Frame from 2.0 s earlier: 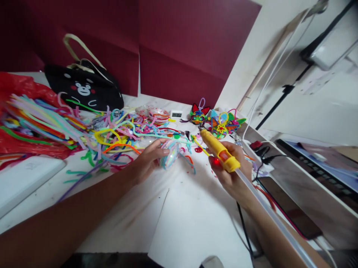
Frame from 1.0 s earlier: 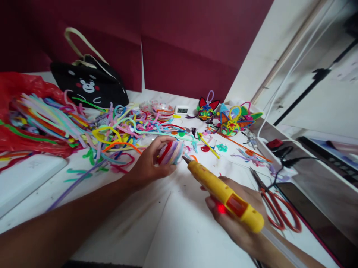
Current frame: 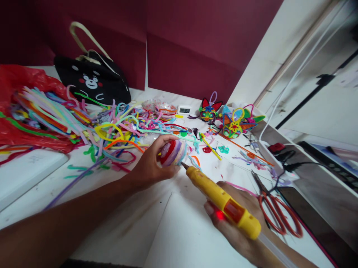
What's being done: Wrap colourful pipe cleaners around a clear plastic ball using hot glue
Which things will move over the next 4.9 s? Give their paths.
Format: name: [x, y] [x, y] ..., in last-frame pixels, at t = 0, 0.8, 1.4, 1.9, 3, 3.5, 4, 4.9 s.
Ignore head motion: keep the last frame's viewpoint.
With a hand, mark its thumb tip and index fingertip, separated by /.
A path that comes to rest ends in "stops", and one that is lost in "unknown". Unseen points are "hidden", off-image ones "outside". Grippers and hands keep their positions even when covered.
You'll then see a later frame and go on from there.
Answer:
yellow hot glue gun: [223, 201] [223, 200] [224, 202] [225, 200] [228, 199] [229, 197] [231, 193] [223, 208]
left hand: [180, 168]/[177, 141] [183, 167]/[177, 142] [180, 169]/[176, 144] [180, 169]/[176, 144] [179, 172]/[179, 144] [179, 173]/[179, 145] [180, 176]/[181, 147] [180, 169]/[178, 143]
right hand: [208, 202]/[211, 205] [208, 204]/[216, 211] [209, 204]/[216, 211] [210, 204]/[215, 209] [214, 201]/[218, 208] [214, 200]/[220, 207] [215, 195]/[222, 202] [212, 207]/[218, 216]

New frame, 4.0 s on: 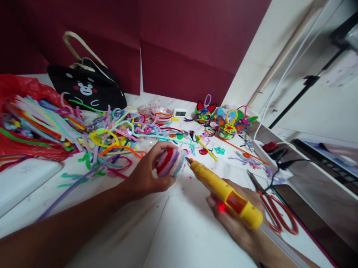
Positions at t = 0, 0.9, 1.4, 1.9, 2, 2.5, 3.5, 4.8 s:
ball wrapped in colourful pipe cleaners: [170, 162] [168, 158] [168, 160] [168, 158] [168, 158] [169, 161] [159, 147] [158, 147]
yellow hot glue gun: [225, 194] [218, 209] [223, 201] [219, 209] [219, 209] [224, 199] [212, 177] [236, 203]
light blue pipe cleaner: hidden [189, 162] [186, 159] [188, 161] [188, 161] [187, 161] [184, 162] [193, 134]
left hand: [175, 179]/[175, 150] [175, 173]/[172, 147] [175, 176]/[173, 149] [175, 174]/[173, 148] [175, 174]/[173, 147] [174, 178]/[174, 150] [168, 158]/[162, 137] [167, 159]/[161, 137]
right hand: [210, 197]/[217, 204] [207, 208]/[213, 217] [207, 202]/[214, 210] [207, 208]/[214, 219] [208, 207]/[214, 218] [209, 199]/[215, 207] [214, 187]/[216, 176] [187, 159]/[196, 159]

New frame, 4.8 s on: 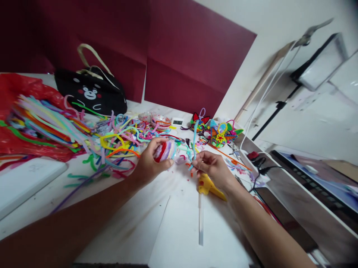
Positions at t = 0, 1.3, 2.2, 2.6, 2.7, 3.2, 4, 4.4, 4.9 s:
ball wrapped in colourful pipe cleaners: [165, 151] [173, 162] [174, 164] [174, 164] [173, 164] [175, 165] [175, 167] stops
light blue pipe cleaner: [195, 141] [212, 147] [212, 154] [211, 155] [209, 154] [202, 142] [199, 145] [201, 146] [205, 147]
left hand: [173, 161]/[168, 143] [182, 173]/[178, 155] [182, 175]/[177, 156] [178, 174]/[177, 156] [178, 175]/[178, 156] [177, 177]/[179, 156] [177, 179]/[181, 158] stops
right hand: [190, 161]/[196, 162] [188, 165]/[194, 165] [187, 167]/[194, 168] [186, 169]/[191, 169] [186, 169]/[191, 169] [189, 165]/[194, 166] [189, 166]/[192, 166] [192, 166]/[193, 165] [193, 170]/[197, 167]

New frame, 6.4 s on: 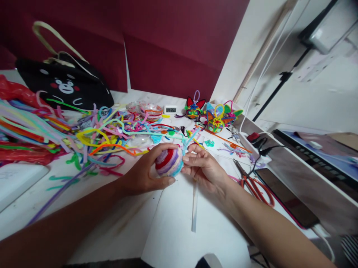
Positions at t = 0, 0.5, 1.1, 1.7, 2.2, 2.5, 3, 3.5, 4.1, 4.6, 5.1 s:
ball wrapped in colourful pipe cleaners: [169, 162] [168, 156] [166, 156] [167, 156] [164, 156] [163, 155] [164, 157] [165, 159] stops
light blue pipe cleaner: [190, 140] [192, 142] [189, 145] [190, 145] [192, 148] [198, 158] [196, 153] [192, 153] [190, 153] [186, 154] [185, 155]
left hand: [173, 180]/[178, 149] [178, 172]/[173, 144] [176, 167]/[173, 145] [176, 167]/[174, 144] [174, 168]/[173, 144] [172, 166]/[171, 143] [170, 168]/[172, 144] [168, 172]/[174, 147] [169, 170]/[173, 149] [165, 171]/[171, 152] [166, 175]/[173, 149]
right hand: [183, 159]/[190, 151] [181, 160]/[189, 152] [172, 171]/[185, 159] [175, 166]/[183, 159] [175, 162]/[181, 155] [180, 161]/[182, 160] [180, 159]/[182, 158] [177, 165]/[183, 158] [177, 161]/[182, 160] [173, 164]/[183, 165] [175, 168]/[184, 157]

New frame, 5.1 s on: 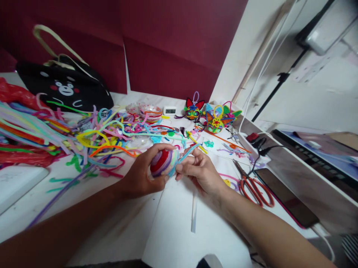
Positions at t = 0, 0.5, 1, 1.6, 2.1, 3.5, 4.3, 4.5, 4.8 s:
ball wrapped in colourful pipe cleaners: [164, 162] [168, 159] [165, 158] [164, 158] [160, 153] [152, 147] [157, 151] [161, 157] [163, 159]
yellow hot glue gun: [226, 182] [226, 182] [226, 182] [226, 182] [226, 182] [226, 182] [226, 182] [199, 156] [200, 156]
light blue pipe cleaner: [185, 156] [187, 155] [186, 157] [186, 157] [178, 149] [166, 140] [169, 145] [173, 150] [175, 151]
white sheet of paper: [189, 225] [189, 225] [189, 225] [189, 225] [189, 225] [185, 218] [184, 196] [186, 191] [186, 191]
left hand: [166, 176]/[172, 150] [176, 171]/[173, 149] [172, 170]/[171, 148] [168, 170]/[171, 149] [167, 163]/[167, 145] [162, 151]/[160, 136] [162, 157]/[163, 140] [167, 163]/[169, 147] [170, 164]/[171, 150]
right hand: [175, 169]/[183, 158] [175, 171]/[190, 161] [174, 169]/[183, 159] [180, 163]/[184, 160] [189, 151]/[191, 154] [178, 207]/[172, 187] [180, 173]/[178, 165] [201, 166]/[202, 161] [203, 166]/[204, 158]

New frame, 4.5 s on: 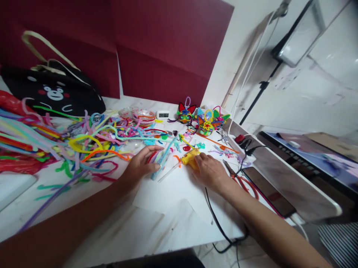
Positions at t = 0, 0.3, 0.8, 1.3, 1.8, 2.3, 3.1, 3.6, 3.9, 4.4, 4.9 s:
yellow hot glue gun: [191, 157] [192, 158] [223, 143] [214, 143] [224, 145] [205, 161] [203, 170] stops
light blue pipe cleaner: [166, 153] [168, 153] [170, 155] [168, 151] [171, 153] [173, 157] stops
right hand: [193, 167]/[195, 163] [195, 168]/[197, 159] [218, 151]/[218, 144] [218, 157]/[206, 152] [221, 159]/[211, 153] [206, 175]/[195, 172] [204, 185]/[196, 180] [203, 185]/[196, 185] [204, 184]/[198, 181] [201, 186]/[198, 185] [202, 182]/[199, 183]

